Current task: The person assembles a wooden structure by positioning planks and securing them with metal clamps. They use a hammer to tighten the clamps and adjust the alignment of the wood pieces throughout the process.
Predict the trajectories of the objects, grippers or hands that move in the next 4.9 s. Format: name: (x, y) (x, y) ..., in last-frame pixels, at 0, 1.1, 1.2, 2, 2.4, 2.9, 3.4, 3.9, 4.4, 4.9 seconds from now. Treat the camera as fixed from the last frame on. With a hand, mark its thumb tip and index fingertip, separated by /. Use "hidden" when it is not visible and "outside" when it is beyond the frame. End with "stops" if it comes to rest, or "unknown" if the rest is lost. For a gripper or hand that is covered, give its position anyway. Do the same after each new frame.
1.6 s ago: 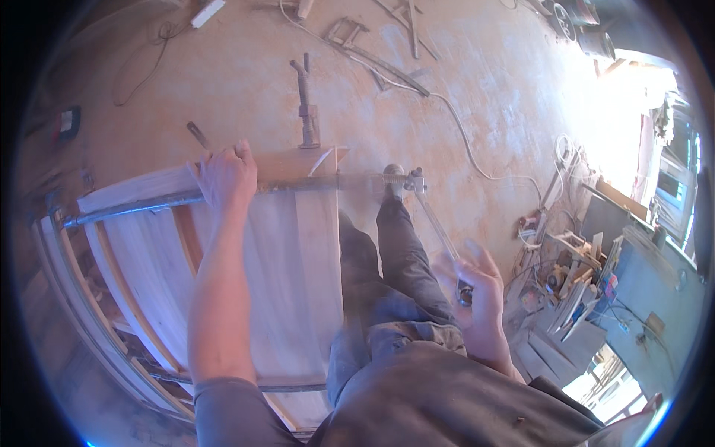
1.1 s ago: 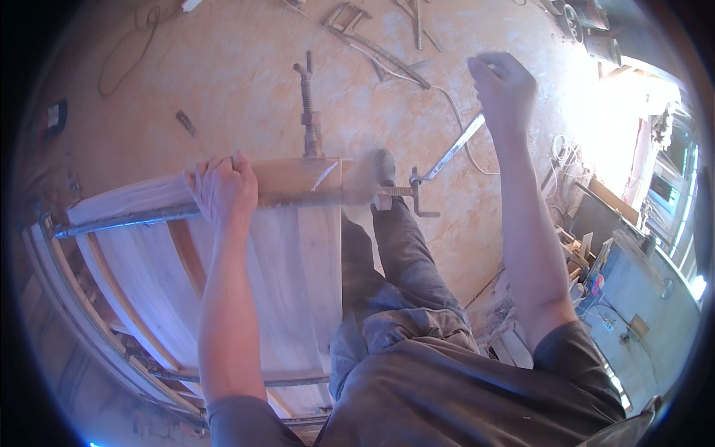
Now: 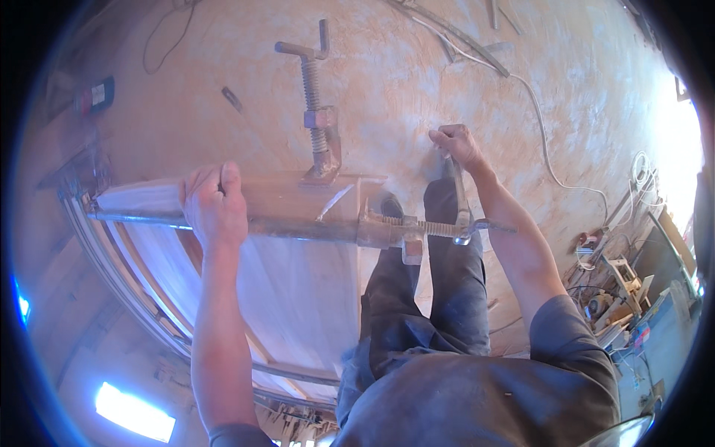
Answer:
silver ring wrench: (460, 190) (464, 299) (466, 300) (471, 314) (473, 335) (493, 342) (535, 262) (533, 177) (521, 154) (514, 142)
pipe clamp screw crank: (460, 230) (456, 247) (458, 250) (461, 259) (454, 331) (435, 304) (455, 269) (461, 238) (463, 230) (462, 229)
left hand: (230, 164)/(231, 182) (242, 154)/(244, 163) (243, 155)/(244, 163) (240, 163)/(244, 176) (239, 147)/(237, 159) (249, 150)/(246, 158) (251, 155)/(250, 163) (249, 162)/(251, 168) (248, 167)/(249, 177) (247, 171)/(249, 183)
right hand: (429, 137)/(438, 147) (453, 336)/(443, 357) (453, 337)/(445, 357) (441, 388)/(447, 366) (472, 376)/(520, 357) (546, 368)/(544, 354) (621, 184)/(609, 180) (568, 66)/(567, 69) (535, 51)/(542, 57) (516, 47)/(524, 57)

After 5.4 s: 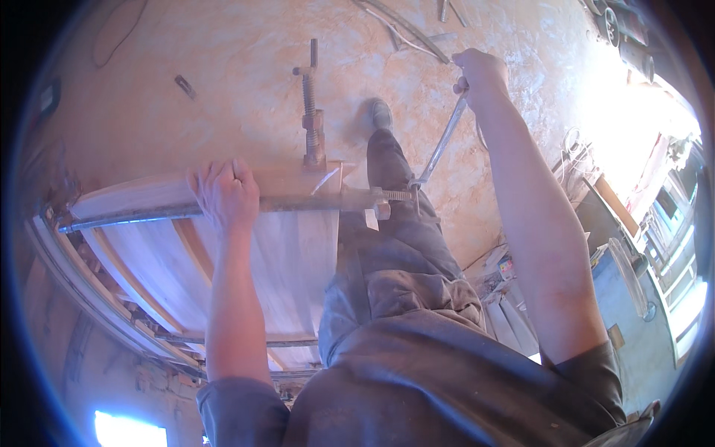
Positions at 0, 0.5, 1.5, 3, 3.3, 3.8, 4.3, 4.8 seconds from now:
silver ring wrench: (448, 132) (444, 130) (408, 191) (424, 229) (432, 229) (413, 232) (515, 209) (569, 119)
pipe clamp screw crank: (412, 197) (411, 196) (406, 181) (421, 206) (421, 206) (421, 206) (421, 206) (399, 216)
left hand: (238, 162)/(239, 173) (233, 161)/(231, 169) (231, 147)/(223, 153) (257, 149)/(253, 151) (257, 151)/(255, 154) (260, 148)/(253, 147) (225, 179)/(197, 174) (396, 194)/(375, 186)
right hand: (454, 58)/(459, 65) (444, 78)/(449, 81) (406, 213)/(408, 213) (422, 246)/(424, 259) (427, 245)/(430, 252) (414, 240)/(415, 248) (505, 226)/(504, 232) (570, 143)/(566, 146)

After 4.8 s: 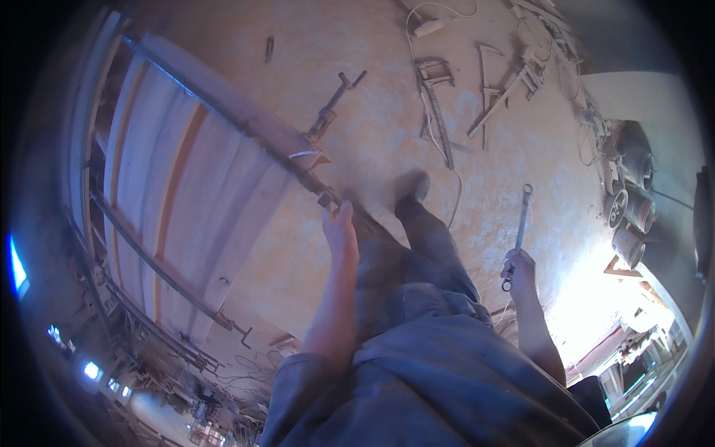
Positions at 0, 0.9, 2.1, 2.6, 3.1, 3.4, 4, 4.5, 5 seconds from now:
silver ring wrench: (520, 235) (502, 111) outside outside outside (153, 18) (158, 24) outside outside
pipe clamp screw crank: (337, 210) (339, 209) (354, 221) (273, 156) hidden hidden hidden hidden hidden
pipe clamp screw crank: outside outside outside outside outside (174, 15) (179, 16) outside (198, 0)
left hand: (346, 206)/(335, 196) (352, 212)/(352, 212) (370, 208)/(360, 227) (248, 80)/(224, 98) (159, 88)/(156, 107) (155, 89)/(154, 110) (151, 87)/(152, 103) (154, 90)/(154, 106) (155, 91)/(156, 108)
right hand: (511, 255)/(507, 257) (507, 133)/(506, 141) outside outside outside (164, 12)/(164, 14) (167, 15)/(168, 17) outside outside

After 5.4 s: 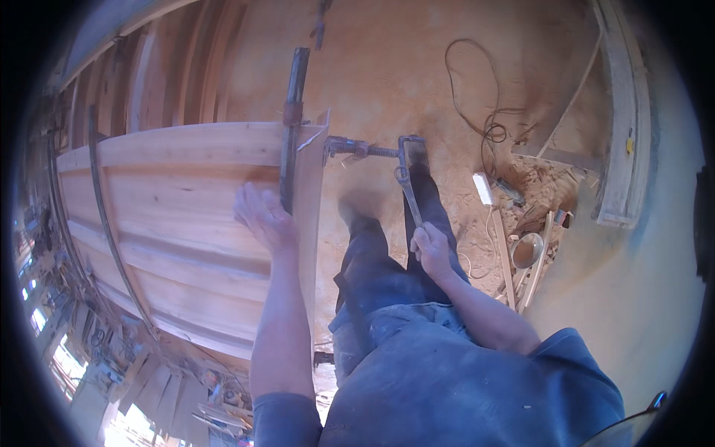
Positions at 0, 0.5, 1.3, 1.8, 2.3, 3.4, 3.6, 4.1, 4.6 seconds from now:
silver ring wrench: (413, 209) (400, 197) (399, 195) (420, 208) (417, 214) (437, 96) (434, 105) (444, 120) (404, 210)
pipe clamp screw crank: (401, 152) (403, 149) (398, 155) (403, 151) (397, 155) (401, 160) (412, 175) (404, 161) (400, 155)
left hand: (269, 192)/(248, 185) (294, 197)/(272, 180) (294, 199)/(273, 184) (297, 200)/(278, 185) (298, 199)/(277, 184) (303, 206)/(278, 188) (301, 207)/(277, 190) (301, 202)/(279, 186) (299, 197)/(277, 183)
right hand: (419, 227)/(418, 243) (396, 209)/(390, 218) (395, 205)/(390, 218) (410, 239)/(417, 249) (412, 265)/(419, 239) (442, 40)/(442, 43) (432, 48)/(434, 53) (457, 79)/(464, 81) (402, 241)/(402, 244)

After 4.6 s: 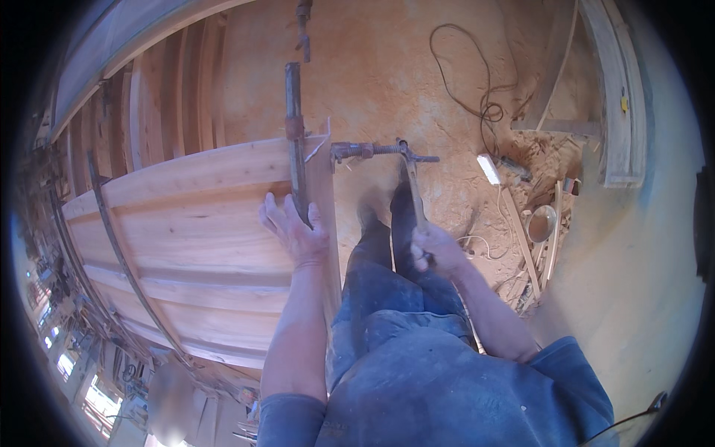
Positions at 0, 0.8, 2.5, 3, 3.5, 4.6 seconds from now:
silver ring wrench: (417, 203) (415, 209) (426, 120) (424, 106) (422, 108) (420, 137)
pipe clamp screw crank: (404, 151) (405, 154) (387, 131) (396, 138) (392, 140) (387, 154)
left hand: (313, 207)/(290, 197) (313, 211)/(289, 199) (316, 206)/(292, 193) (315, 205)/(290, 191) (314, 202)/(291, 191) (340, 270)/(320, 264)
right hand: (419, 234)/(420, 237) (406, 254)/(406, 244) (426, 48)/(431, 56) (409, 32)/(417, 42) (405, 35)/(411, 43) (398, 120)/(399, 115)

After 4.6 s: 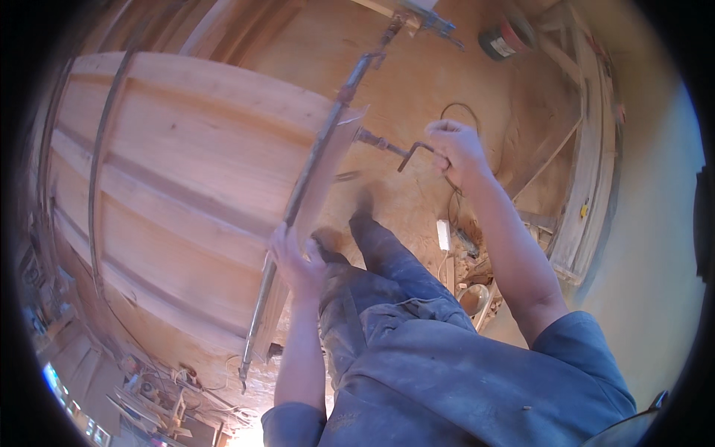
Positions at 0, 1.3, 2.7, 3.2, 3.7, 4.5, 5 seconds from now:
silver ring wrench: (437, 154) (291, 384) (234, 369) (217, 360) (218, 358) (224, 346) (229, 337)
pipe clamp screw crank: (242, 383) (242, 383) (245, 371) (246, 374) (247, 368) (249, 352) (241, 344)
left hand: (313, 240)/(299, 226) (261, 385)/(250, 371) (200, 304)/(196, 284) (203, 294)/(203, 276) (200, 291)/(199, 270) stops
right hand: (428, 136)/(430, 133) (313, 394)/(317, 391) (226, 381)/(223, 382) (206, 361)/(200, 361) (203, 355)/(196, 354) (209, 340)/(204, 342) (220, 328)/(222, 326)

